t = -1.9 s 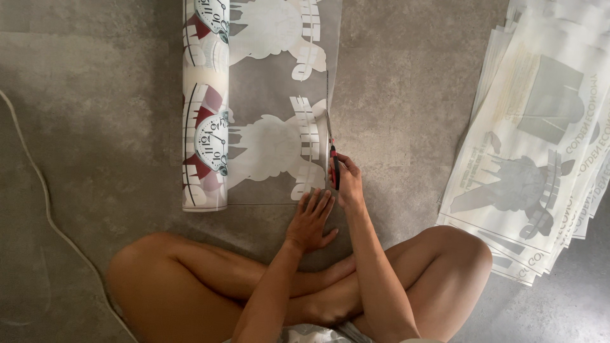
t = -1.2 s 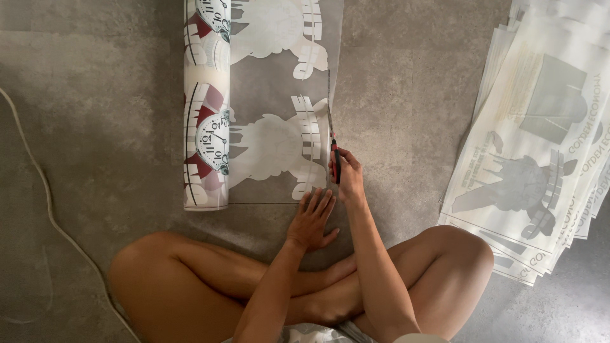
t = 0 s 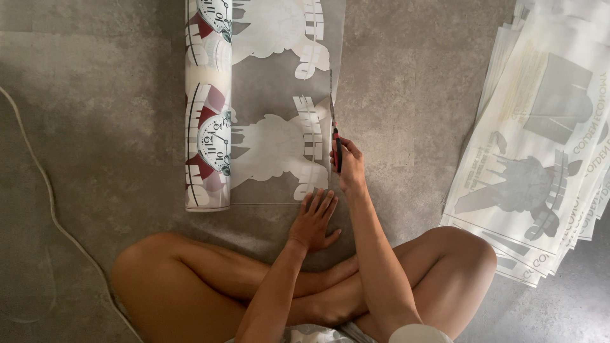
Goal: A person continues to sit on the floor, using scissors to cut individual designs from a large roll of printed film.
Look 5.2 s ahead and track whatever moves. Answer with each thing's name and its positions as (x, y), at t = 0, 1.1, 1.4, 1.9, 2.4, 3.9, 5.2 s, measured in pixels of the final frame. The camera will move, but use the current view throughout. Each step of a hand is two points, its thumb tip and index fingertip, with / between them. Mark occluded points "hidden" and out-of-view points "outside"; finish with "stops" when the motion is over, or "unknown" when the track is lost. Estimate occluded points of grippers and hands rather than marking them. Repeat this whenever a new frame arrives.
red and black scissors: (335, 136) (334, 111) (334, 106) (333, 100) (334, 83) (366, 112) (340, 170)
narrow strip of clear film: hidden hidden hidden hidden (336, 94) (346, 114) outside
left hand: (340, 231)/(337, 198) (340, 231)/(337, 198) (340, 231)/(338, 197) (340, 231)/(338, 198) (342, 229)/(337, 196) (325, 221)/(339, 216) outside
right hand: (336, 142)/(334, 141) (334, 118)/(333, 118) (332, 114)/(331, 114) (332, 109)/(331, 109) (335, 91)/(329, 91) (353, 122)/(364, 113) (334, 177)/(343, 168)

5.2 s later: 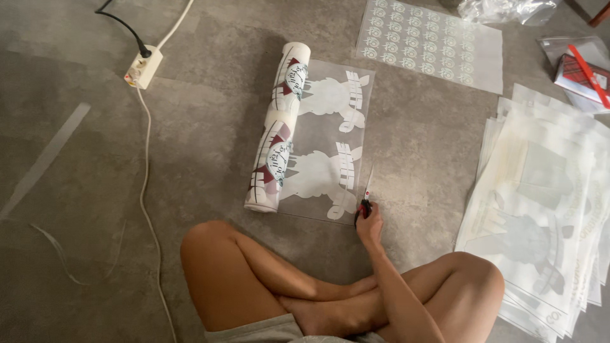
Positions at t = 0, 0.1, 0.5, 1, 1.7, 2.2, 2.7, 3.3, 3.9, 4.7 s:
red and black scissors: (366, 200) (356, 200) (352, 203) (363, 235) (321, 258) (325, 258) (325, 258) (325, 258) (325, 258) (330, 256)
roll of printed film: (279, 126) (279, 126) (280, 126) (275, 124) (283, 129) (328, 133) (319, 127) (288, 119) (292, 120) (295, 123)
narrow strip of clear film: (46, 160) (57, 192) (64, 188) hidden hidden hidden hidden hidden hidden hidden
left hand: (3, 244)/(13, 246) (35, 230)/(42, 236) (284, 182)/(255, 166) (270, 191)/(248, 164) (280, 202)/(260, 176) (329, 210)/(309, 181) (306, 185)/(290, 173) (287, 190)/(262, 176) (289, 197)/(262, 186) (314, 194)/(304, 210)
right hand: (359, 209)/(367, 204) (354, 211)/(360, 208) (351, 216)/(368, 208) (364, 242)/(373, 233) (335, 253)/(339, 248) (370, 219)/(382, 205) (371, 221)/(384, 203) (377, 210)/(392, 196) (358, 229)/(363, 215) (341, 264)/(342, 257)

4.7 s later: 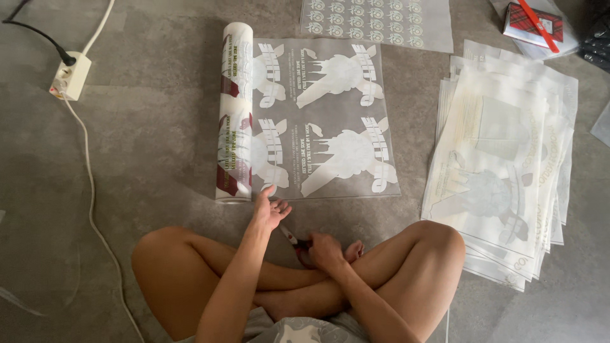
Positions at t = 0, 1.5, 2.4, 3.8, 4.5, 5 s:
red and black scissors: (298, 244) (323, 233) (311, 227) (311, 226) (310, 216) (307, 204)
left hand: (271, 184)/(267, 202) (290, 192)/(286, 197) (300, 198)/(300, 204) (299, 196)/(297, 206) (301, 198)/(301, 203) (303, 198)/(303, 203)
right hand: (312, 250)/(312, 243) (318, 237)/(318, 234) (311, 229)/(307, 231) (311, 229)/(308, 230) (309, 218)/(307, 220) (308, 207)/(306, 210)

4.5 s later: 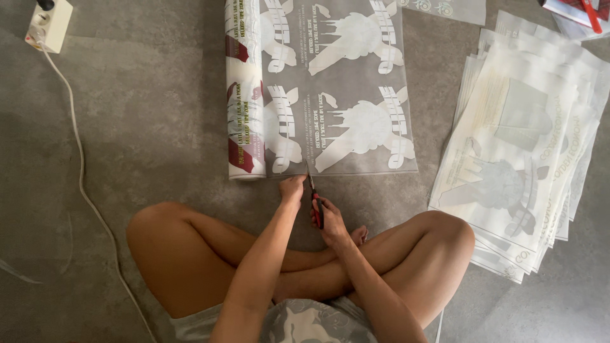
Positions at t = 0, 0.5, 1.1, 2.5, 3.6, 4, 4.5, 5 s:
red and black scissors: (315, 198) (314, 185) (312, 170) (311, 133) (302, 129) (303, 113) (301, 88) (298, 73)
left hand: (305, 176)/(305, 181) (308, 176)/(307, 181) (307, 179)/(307, 183) (322, 185)/(313, 161) (319, 196)/(312, 174) stops
right hand: (314, 199)/(311, 201) (314, 188)/(311, 191) (310, 172)/(308, 175) (308, 134)/(308, 139) (302, 131)/(301, 131) (303, 116)/(301, 116) (300, 94)/(297, 96) (298, 77)/(295, 78)

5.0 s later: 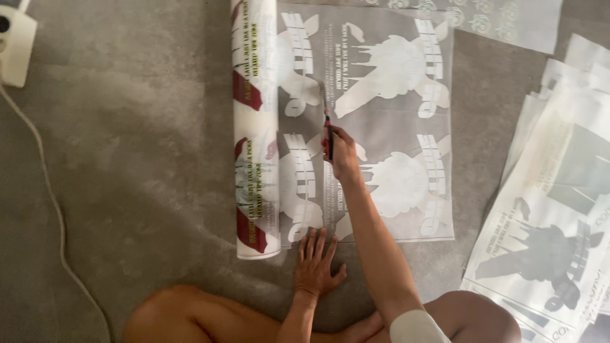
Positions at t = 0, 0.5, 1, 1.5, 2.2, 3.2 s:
red and black scissors: (328, 126) (327, 99) (326, 76) (326, 42) (365, 144) (426, 222)
film sheet with two rabbit designs: hidden hidden hidden (392, 133) (392, 133) (378, 138)
left hand: (344, 266)/(337, 237) (344, 266)/(336, 237) (344, 267)/(336, 237) (343, 268)/(336, 239) (345, 266)/(336, 243) (356, 263)/(337, 240)
right hand: (328, 132)/(323, 130) (327, 107)/(322, 108) (325, 86)/(321, 87) (325, 54)/(320, 52) (354, 149)/(362, 161) (423, 229)/(425, 228)

